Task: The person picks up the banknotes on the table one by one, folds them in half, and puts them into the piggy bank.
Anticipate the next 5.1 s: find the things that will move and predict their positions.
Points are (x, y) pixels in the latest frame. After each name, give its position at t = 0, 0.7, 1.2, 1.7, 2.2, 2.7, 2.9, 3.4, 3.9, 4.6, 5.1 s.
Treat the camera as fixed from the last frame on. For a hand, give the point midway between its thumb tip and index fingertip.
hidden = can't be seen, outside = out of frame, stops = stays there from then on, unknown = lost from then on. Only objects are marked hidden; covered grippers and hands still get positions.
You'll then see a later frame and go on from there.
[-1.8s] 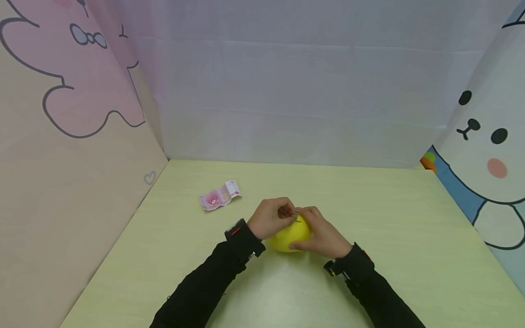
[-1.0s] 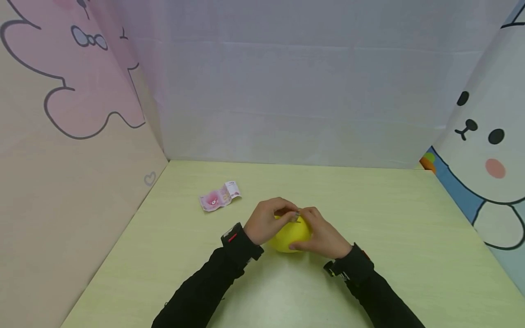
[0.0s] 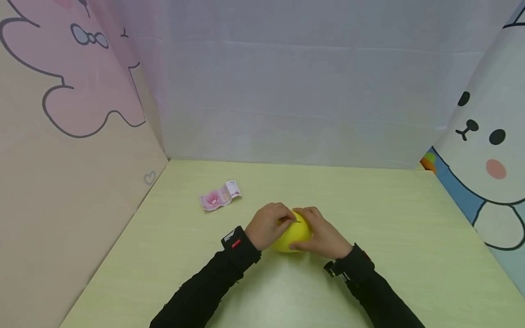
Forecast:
pink toy banknote: (221, 196) (221, 196) (221, 196) (221, 196) (221, 196) (221, 196) (221, 196) (221, 196) (221, 197) (224, 196) (234, 191)
left hand: (294, 222) (294, 224) (293, 224) (277, 203) (234, 181) (206, 183) (201, 189) (201, 201) (203, 207) (203, 199) (213, 193)

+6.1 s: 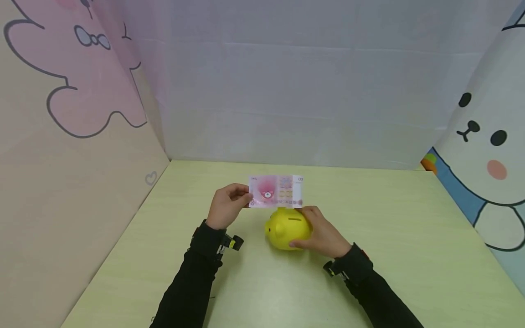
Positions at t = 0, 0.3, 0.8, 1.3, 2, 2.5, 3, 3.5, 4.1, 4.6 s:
pink toy banknote: (276, 191) (286, 196) (293, 201) (293, 201) (291, 196) (291, 197) (293, 196) (295, 198) (298, 203) (298, 207)
left hand: (251, 194) (260, 198) (265, 201) (264, 200) (261, 198) (261, 198) (266, 201) (275, 205) (285, 211) (290, 216)
right hand: (290, 226) (290, 222) (295, 219) (311, 202) (315, 196) (315, 198) (313, 198) (308, 201) (301, 205) (297, 208)

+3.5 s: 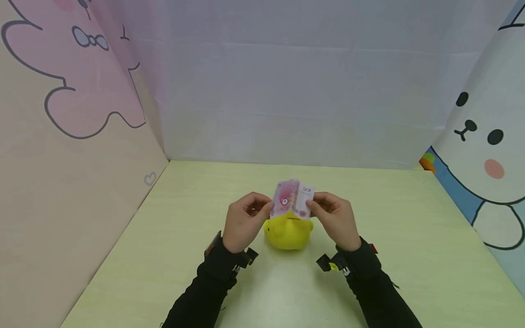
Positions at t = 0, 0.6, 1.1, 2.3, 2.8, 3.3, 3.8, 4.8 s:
left hand: (273, 205) (283, 211) (288, 216) (291, 218) (292, 219) (291, 218) (280, 197) (287, 202)
right hand: (306, 201) (299, 204) (295, 208) (292, 208) (292, 209) (294, 207) (300, 204) (300, 204)

